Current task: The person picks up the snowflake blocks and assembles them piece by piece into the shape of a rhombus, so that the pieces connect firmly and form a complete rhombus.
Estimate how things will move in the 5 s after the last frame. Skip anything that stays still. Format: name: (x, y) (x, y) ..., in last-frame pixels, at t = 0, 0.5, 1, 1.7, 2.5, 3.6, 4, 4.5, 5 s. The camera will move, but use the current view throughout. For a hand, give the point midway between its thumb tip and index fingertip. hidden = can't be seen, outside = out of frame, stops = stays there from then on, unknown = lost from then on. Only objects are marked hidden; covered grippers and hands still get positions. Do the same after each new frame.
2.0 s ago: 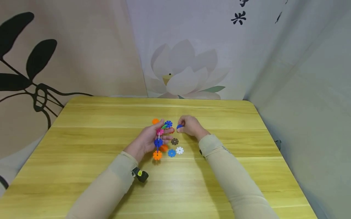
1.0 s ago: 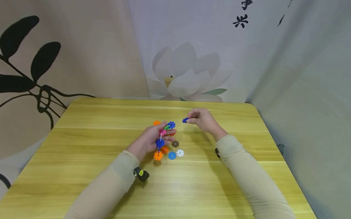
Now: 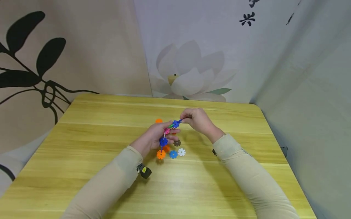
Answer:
multicolored snowflake block chain: (166, 135) (166, 136) (165, 138) (160, 135) (160, 136) (162, 137) (162, 138) (162, 140) (161, 142)
dark blue snowflake block: (179, 122) (178, 124) (175, 124) (169, 117) (171, 119) (174, 121) (173, 122) (173, 125) (173, 127)
brown snowflake block: (177, 143) (177, 143) (177, 143) (177, 143) (179, 142) (178, 117) (178, 118) (177, 121) (175, 124)
left hand: (171, 123) (171, 124) (170, 123) (163, 119) (166, 119) (171, 122) (170, 122) (170, 124) (171, 127)
right hand: (177, 121) (176, 123) (174, 123) (173, 134) (177, 139) (176, 115) (175, 116) (174, 119) (173, 123)

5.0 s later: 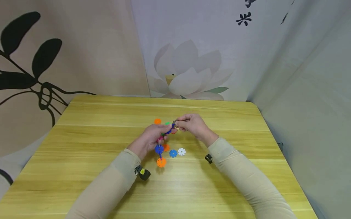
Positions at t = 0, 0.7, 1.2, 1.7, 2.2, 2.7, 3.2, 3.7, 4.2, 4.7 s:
dark blue snowflake block: (173, 127) (169, 125) (166, 124) (165, 124) (165, 123) (167, 122) stops
brown snowflake block: (175, 123) (172, 122) (168, 121) (167, 119) (167, 119) (169, 118) stops
white snowflake block: (182, 151) (182, 151) (181, 152) (185, 148) (183, 126) (175, 123) (176, 122) (178, 121) (174, 124) (173, 123)
left hand: (170, 127) (166, 122) (163, 121) (162, 120) (161, 117) (163, 116) (164, 116) stops
right hand: (173, 123) (175, 121) (176, 150) (180, 150) (179, 126) (173, 124) (174, 122) (175, 121) (172, 125) (171, 125)

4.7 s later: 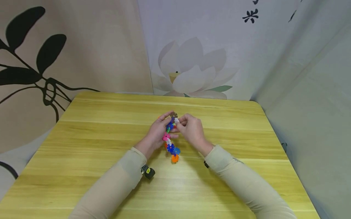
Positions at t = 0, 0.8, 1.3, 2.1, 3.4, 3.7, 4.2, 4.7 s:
multicolored snowflake block chain: (167, 138) (165, 142) (166, 145) (163, 146) (166, 138) (164, 138) (164, 142) (171, 141)
dark blue snowflake block: (173, 120) (167, 125) hidden hidden (151, 129) (150, 127) (149, 134) (155, 131)
brown snowflake block: (174, 115) (171, 119) (169, 123) (159, 128) (149, 126) (147, 124) (146, 131) (154, 129)
white snowflake block: (177, 121) (172, 123) (170, 125) (164, 128) (153, 124) (152, 123) (152, 130) (159, 127)
light blue snowflake block: (177, 151) (177, 151) (177, 151) (177, 151) (177, 151) (177, 151) (176, 150) (176, 127)
left hand: (170, 114) (167, 116) (168, 120) (159, 121) (154, 121) (153, 121) (152, 125) (159, 123)
right hand: (174, 123) (170, 126) (168, 129) (175, 139) (176, 134) (183, 134) (170, 151) (174, 128)

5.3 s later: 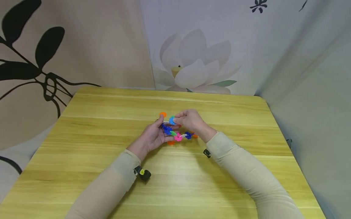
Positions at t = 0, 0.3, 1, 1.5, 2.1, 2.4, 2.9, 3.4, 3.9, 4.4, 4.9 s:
multicolored snowflake block chain: (178, 137) (179, 138) (181, 137) (185, 138) (185, 139) (186, 140) (187, 141) (187, 142) (185, 143) stops
white snowflake block: (166, 122) (167, 123) (168, 124) (169, 126) (169, 131) (169, 133) (169, 137) hidden hidden hidden hidden
light blue snowflake block: (173, 121) (173, 122) (172, 123) (173, 124) (169, 132) (170, 134) (171, 134) (171, 136) (170, 137) stops
red snowflake block: hidden hidden hidden hidden (178, 124) (178, 123) (175, 128) (175, 131) (173, 133) stops
left hand: (166, 118) (166, 119) (168, 119) (171, 120) (175, 135) (177, 138) (177, 140) (176, 143) (176, 144) (177, 145) (175, 141)
right hand: (170, 119) (170, 120) (170, 123) (170, 123) (174, 120) (174, 124) (172, 128) (172, 131) (173, 130) (172, 132) (169, 122)

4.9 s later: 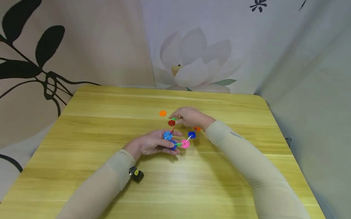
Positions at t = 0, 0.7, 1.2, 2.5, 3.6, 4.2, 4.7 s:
multicolored snowflake block chain: (185, 144) (183, 143) (190, 140) (191, 142) (190, 143) (180, 145) (183, 135)
dark blue snowflake block: hidden (164, 144) (170, 142) (172, 145) (170, 146) (160, 148) (165, 140)
brown snowflake block: hidden hidden hidden hidden hidden (154, 147) (159, 140)
light blue snowflake block: (168, 136) (167, 137) (174, 135) (174, 139) (174, 139) (163, 141) (167, 132)
red snowflake block: (172, 123) (179, 120) (184, 120) (182, 126) (181, 127) (172, 129) (173, 120)
green snowflake block: (174, 118) (174, 118) (174, 118) (174, 118) (174, 118) (174, 116) (189, 120)
left hand: (175, 140) (173, 132) (178, 129) (181, 132) (180, 133) (170, 137) (173, 126)
right hand: (170, 121) (175, 120) (181, 117) (179, 124) (181, 117) (173, 116) (194, 121)

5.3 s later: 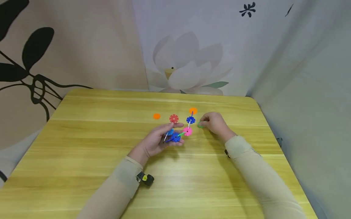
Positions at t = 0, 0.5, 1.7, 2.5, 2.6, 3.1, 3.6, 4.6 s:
multicolored snowflake block chain: (187, 131) (189, 135) (187, 137) (185, 135) (185, 134) (180, 136) (167, 127) (170, 132)
dark blue snowflake block: (169, 141) (171, 144) (171, 148) (170, 149) (170, 148) (169, 155) hidden hidden
brown snowflake block: (165, 142) (166, 145) (166, 148) (164, 152) (165, 152) (167, 160) (158, 151) (154, 153)
white snowflake block: (166, 137) (167, 139) (167, 144) (166, 146) (166, 146) (166, 154) (156, 146) (155, 147)
light blue snowflake block: (170, 132) (171, 133) (170, 138) (168, 139) (168, 139) (166, 147) (155, 139) (155, 140)
red snowflake block: (172, 125) (174, 127) (172, 132) (169, 133) (169, 132) (166, 140) (153, 133) (155, 134)
red snowflake block: (174, 119) (176, 121) (175, 126) (172, 126) (171, 126) (165, 134) (152, 127) (156, 128)
green snowflake block: (200, 126) (189, 113) (181, 124) (177, 123) (177, 123) (169, 128) (156, 120) (161, 124)
orange snowflake block: (165, 144) (165, 144) (165, 144) (165, 144) (165, 144) (165, 144) (165, 144) (188, 129)
left hand: (175, 124) (175, 124) (176, 126) (173, 126) (173, 125) (169, 126) (159, 116) (160, 121)
right hand: (197, 122) (188, 113) (179, 124) (175, 125) (175, 124) (168, 125) (179, 122) (182, 130)

